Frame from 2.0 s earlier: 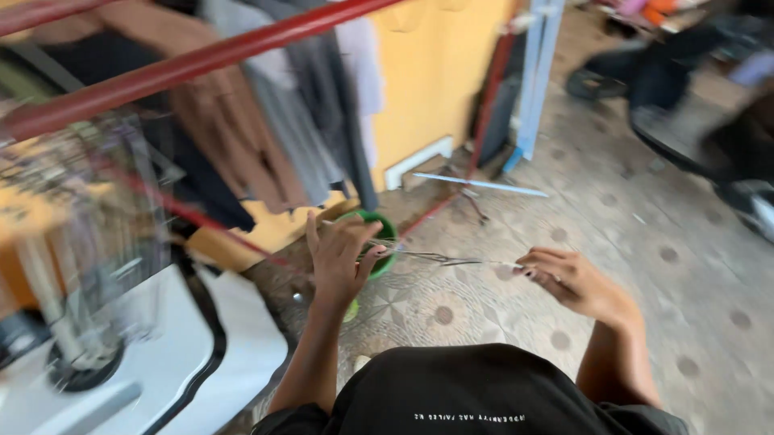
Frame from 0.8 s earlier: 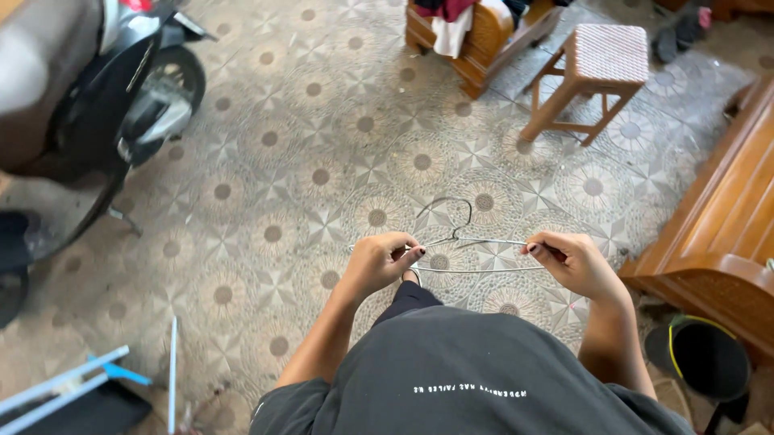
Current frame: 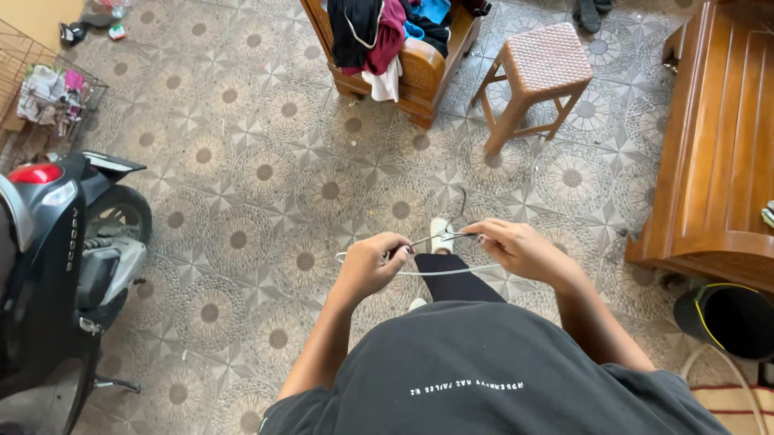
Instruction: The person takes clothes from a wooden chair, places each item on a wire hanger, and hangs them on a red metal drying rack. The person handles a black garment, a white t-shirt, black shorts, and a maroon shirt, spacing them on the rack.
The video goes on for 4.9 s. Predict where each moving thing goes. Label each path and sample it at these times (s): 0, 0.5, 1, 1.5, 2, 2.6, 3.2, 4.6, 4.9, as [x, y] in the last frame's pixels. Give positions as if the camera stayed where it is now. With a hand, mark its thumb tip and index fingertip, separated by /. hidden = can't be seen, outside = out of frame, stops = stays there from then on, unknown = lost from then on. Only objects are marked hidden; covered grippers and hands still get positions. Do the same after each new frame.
wire hanger: [443, 249] [429, 108] outside outside outside outside outside outside outside
black garment with cream trim: [353, 27] [353, 27] [353, 27] [353, 27] [353, 27] [379, 23] outside outside outside
left hand: [406, 251]/[411, 249] [408, 117]/[412, 115] [372, 5]/[371, 5] outside [392, 12]/[391, 11] outside outside outside outside
right hand: [480, 243]/[466, 234] [431, 101]/[424, 100] outside outside outside outside outside outside outside

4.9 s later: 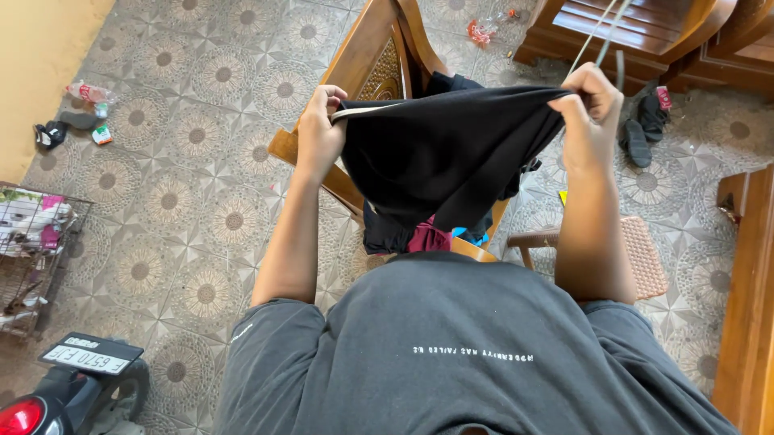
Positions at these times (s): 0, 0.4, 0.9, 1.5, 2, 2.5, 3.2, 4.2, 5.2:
wire hanger: [601, 42] [488, 128] [479, 181] [472, 174] [461, 186] [413, 146] [408, 123] [396, 135] [411, 135]
black garment with cream trim: [441, 151] [387, 173] [400, 184] [408, 185] [405, 194] [397, 175] [409, 157] [446, 174] [445, 158]
left hand: [342, 119]/[347, 100] [385, 109]/[381, 122] [432, 128]/[436, 117] [450, 128]/[429, 132] [436, 140]/[406, 146] [370, 113]/[344, 128] [377, 114]/[360, 128] [328, 128]/[333, 136] [361, 145]/[344, 145]
right hand: [555, 102]/[567, 105] [528, 122]/[507, 112] [492, 165]/[466, 151] [486, 153]/[463, 141] [442, 170]/[434, 160] [494, 148]/[489, 146] [470, 132]/[462, 111] [565, 131]/[562, 146] [528, 119]/[524, 116]

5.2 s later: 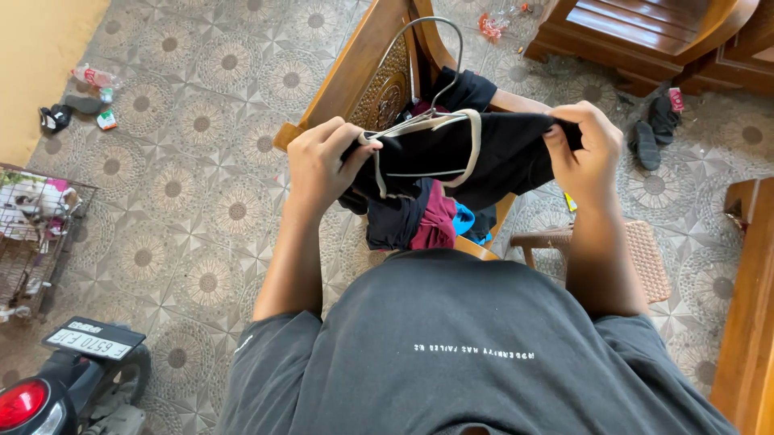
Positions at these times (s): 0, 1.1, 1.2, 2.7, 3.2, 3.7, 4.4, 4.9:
wire hanger: [429, 133] [435, 160] [439, 161] [454, 126] [463, 109] [466, 101] [479, 125] [444, 139]
black garment with cream trim: [457, 157] [443, 193] [442, 190] [450, 164] [454, 153] [449, 140] [468, 169] [453, 186]
left hand: [378, 142]/[360, 141] [380, 151]/[368, 148] [386, 154]/[373, 151] [360, 124]/[357, 115] [383, 130]/[389, 116] [430, 189]/[413, 175] [381, 137]/[370, 139] [368, 151]/[366, 145]
right hand: [551, 120]/[546, 117] [510, 149]/[511, 167] [509, 153]/[513, 173] [565, 142]/[560, 140] [569, 132]/[558, 132] [578, 124]/[567, 125] [588, 126]/[582, 129] [573, 138]/[576, 134]

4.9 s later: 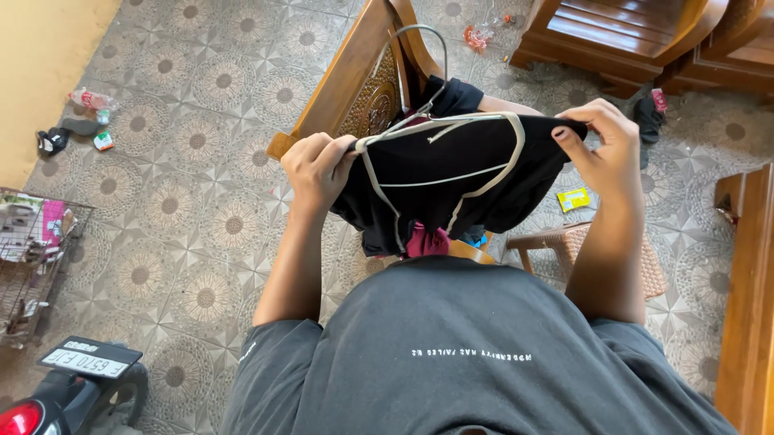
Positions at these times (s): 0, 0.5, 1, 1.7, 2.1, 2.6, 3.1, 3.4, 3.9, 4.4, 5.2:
wire hanger: [431, 133] [436, 156] [438, 187] [373, 271] [359, 335] [359, 381] [388, 329] [405, 256] [361, 246] [373, 221] [355, 234]
black garment with cream trim: [441, 179] [447, 187] [449, 212] [396, 261] [391, 322] [369, 328] [385, 292] [411, 251] [409, 268] [413, 231] [406, 237]
left hand: [356, 148]/[354, 143] [367, 179]/[362, 170] [347, 223]/[341, 226] [353, 335]/[340, 346] [348, 402]/[345, 415] outside [366, 408]/[351, 409] [382, 332]/[368, 342] [331, 304]/[320, 312] [431, 286]/[406, 298] [406, 289]/[397, 281]
right hand: [556, 126]/[560, 123] [541, 128]/[535, 130] [525, 145]/[520, 151] [414, 184]/[414, 181] [409, 236]/[393, 210] [388, 285]/[396, 277] [423, 301]/[411, 315] [415, 343]/[395, 308] [419, 281]/[437, 275] [406, 283]/[416, 277] [425, 275]/[407, 249]

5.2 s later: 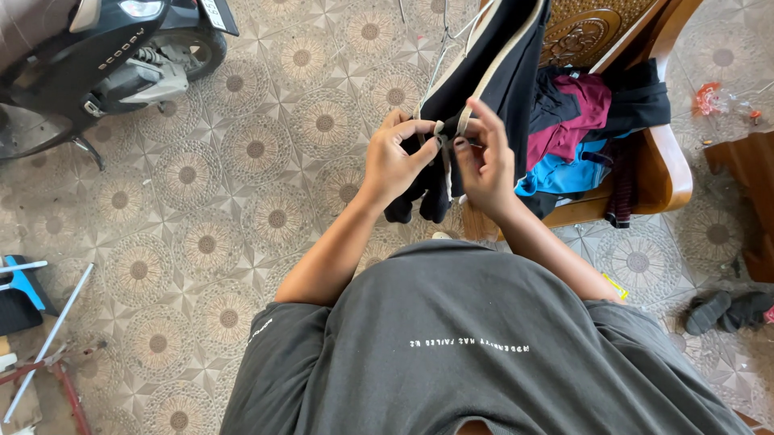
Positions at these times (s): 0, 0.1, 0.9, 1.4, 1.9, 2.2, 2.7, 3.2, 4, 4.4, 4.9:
wire hanger: [455, 46] [451, 46] [457, 46] [452, 45] [479, 50] [486, 41] [504, 56] [516, 60] [399, 161] [274, 259] outside
black garment with cream trim: [484, 97] [482, 91] [480, 95] [477, 96] [494, 98] [497, 97] [509, 105] [530, 103] [437, 190] [311, 271] outside
left hand: [436, 141]/[436, 129] [432, 140]/[437, 128] [445, 144]/[441, 135] [448, 149]/[446, 146] [447, 151]/[451, 152] [450, 150]/[453, 148] [452, 153]/[454, 150] [460, 155]/[461, 158] [320, 217]/[323, 211] [202, 358]/[223, 349] outside
right hand: [461, 139]/[475, 99] [462, 137]/[491, 92] [446, 153]/[487, 111] [471, 153]/[520, 107] [450, 166]/[534, 117] [452, 164]/[537, 118] [451, 159]/[538, 129] [469, 171]/[549, 116] [534, 88]/[498, 85] [356, 161]/[354, 164] [207, 341]/[213, 336]

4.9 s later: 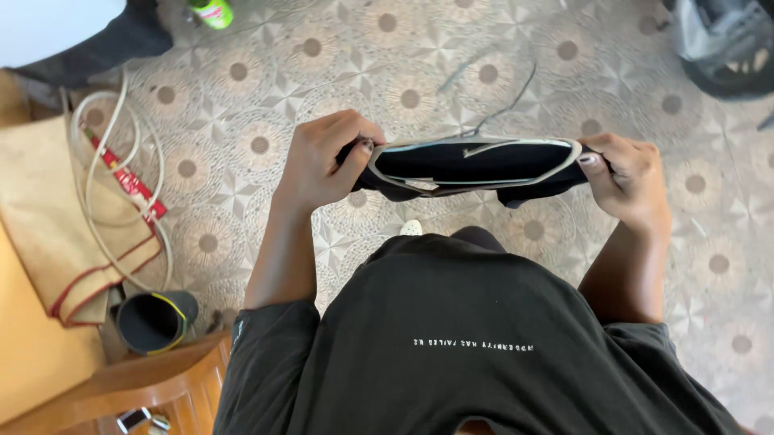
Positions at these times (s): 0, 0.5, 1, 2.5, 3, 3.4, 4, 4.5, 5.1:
wire hanger: [474, 145] [425, 102] [448, 51] outside outside outside outside hidden hidden
black garment with cream trim: [472, 169] [415, 132] [449, 39] outside outside outside outside outside outside
left hand: [362, 138]/[377, 148] [317, 129]/[315, 140] [342, 103]/[334, 106] outside outside outside outside outside outside
right hand: [586, 152]/[578, 152] [522, 76]/[517, 84] outside/[541, 11] outside outside outside outside outside outside

